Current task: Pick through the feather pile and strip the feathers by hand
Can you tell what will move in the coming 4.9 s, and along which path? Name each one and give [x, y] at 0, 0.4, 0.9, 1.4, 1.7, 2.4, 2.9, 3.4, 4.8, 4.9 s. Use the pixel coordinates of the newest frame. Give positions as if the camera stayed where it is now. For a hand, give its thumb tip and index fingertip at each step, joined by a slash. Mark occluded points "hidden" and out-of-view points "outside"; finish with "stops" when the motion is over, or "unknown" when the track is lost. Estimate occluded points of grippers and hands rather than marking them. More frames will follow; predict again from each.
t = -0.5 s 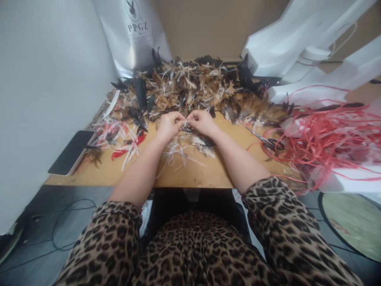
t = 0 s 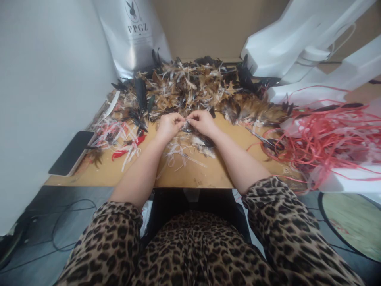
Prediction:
brown feather bunch: [186, 124] [189, 123] [189, 122] [188, 118] [188, 110] [187, 101] [185, 103] [183, 100] [182, 102] [183, 103]
left hand: [183, 123]/[185, 123] [182, 124]/[183, 125] [185, 123]/[182, 124] [192, 125]/[185, 123] [186, 115]/[180, 113] [186, 115]/[184, 113] [186, 115]/[183, 117] [183, 112]/[177, 113] [185, 114]/[177, 115] [185, 114]/[177, 115]
right hand: [189, 121]/[186, 121] [196, 118]/[192, 118] [195, 117]/[193, 117] [190, 114]/[189, 112] [191, 107]/[195, 111] [187, 112]/[192, 114] [186, 114]/[191, 116] [183, 111]/[190, 113] [183, 111]/[189, 115] [184, 111]/[190, 116]

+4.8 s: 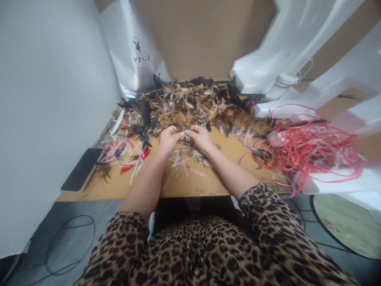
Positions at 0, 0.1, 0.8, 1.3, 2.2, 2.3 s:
brown feather bunch: [184, 123] [184, 124] [195, 129] [192, 135] [222, 125] [238, 124]
left hand: [186, 133]/[180, 133] [187, 133]/[179, 133] [190, 136]/[187, 129] [187, 134]/[185, 135] [181, 130]/[180, 129] [182, 130]/[181, 130]
right hand: [185, 131]/[190, 133] [186, 130]/[190, 134] [198, 136]/[203, 138] [194, 140]/[199, 142] [227, 131]/[232, 136] [241, 129]/[245, 134]

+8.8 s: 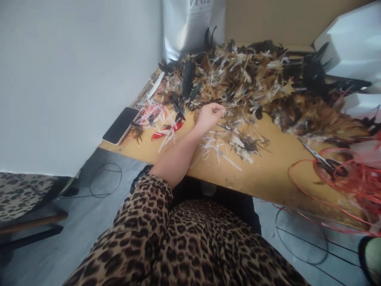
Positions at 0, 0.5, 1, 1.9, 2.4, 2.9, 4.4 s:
brown and grey feather tuft: hidden hidden [245, 114] [242, 107] [238, 106] [239, 107] [240, 104]
left hand: [226, 110]/[227, 110] [232, 108]/[232, 106] [234, 112]/[233, 111] [235, 107]/[233, 112] [233, 111]/[233, 116] [236, 116]/[235, 116] [237, 114]/[234, 114]

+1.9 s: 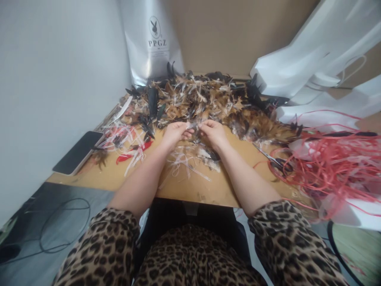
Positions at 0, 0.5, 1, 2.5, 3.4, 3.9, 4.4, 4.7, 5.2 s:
brown and grey feather tuft: [198, 123] [194, 123] [195, 123] [196, 121] [196, 118] [193, 118] stops
left hand: [191, 124]/[192, 128] [190, 127]/[192, 132] [193, 131]/[194, 132] [194, 130]/[193, 130] [193, 131]/[194, 130] [193, 127]/[191, 127] [193, 127]/[193, 127] [191, 125]/[193, 128] [193, 128]/[193, 127]

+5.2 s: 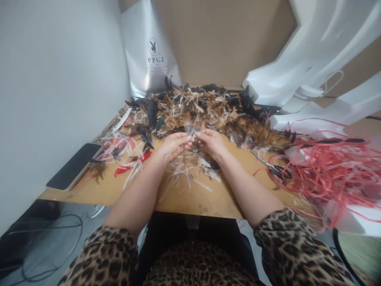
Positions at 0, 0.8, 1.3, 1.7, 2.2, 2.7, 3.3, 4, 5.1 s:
brown and grey feather tuft: [192, 127] [192, 126] [194, 125] [193, 126] [188, 126] [190, 126] [181, 123] [181, 124] [185, 124]
left hand: [192, 138]/[192, 137] [192, 137]/[191, 137] [195, 140]/[193, 139] [196, 142]/[196, 142] [191, 138]/[192, 136] [195, 141]/[194, 141] [187, 133]/[185, 134] [186, 134]/[185, 135] [188, 138]/[190, 135]
right hand: [196, 133]/[199, 137] [195, 134]/[198, 137] [193, 136]/[196, 138] [193, 137]/[197, 138] [191, 141]/[191, 135] [193, 137]/[192, 137] [198, 137]/[197, 138] [194, 145]/[192, 146] [191, 135]/[190, 133]

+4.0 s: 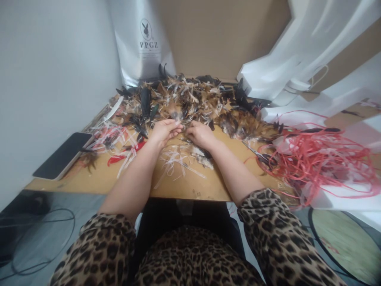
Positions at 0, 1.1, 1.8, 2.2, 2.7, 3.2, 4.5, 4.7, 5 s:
brown and grey feather tuft: [176, 112] [180, 113] [178, 110] [182, 113] [180, 112] [179, 112] [183, 114] [181, 112] [179, 112]
right hand: [188, 134]/[186, 135] [186, 123]/[185, 121] [187, 120]/[188, 120] [187, 121]/[189, 123] [191, 123]/[191, 123] [193, 133]/[191, 134] [188, 121]/[190, 122] [193, 127]/[194, 127] [187, 142]/[187, 139]

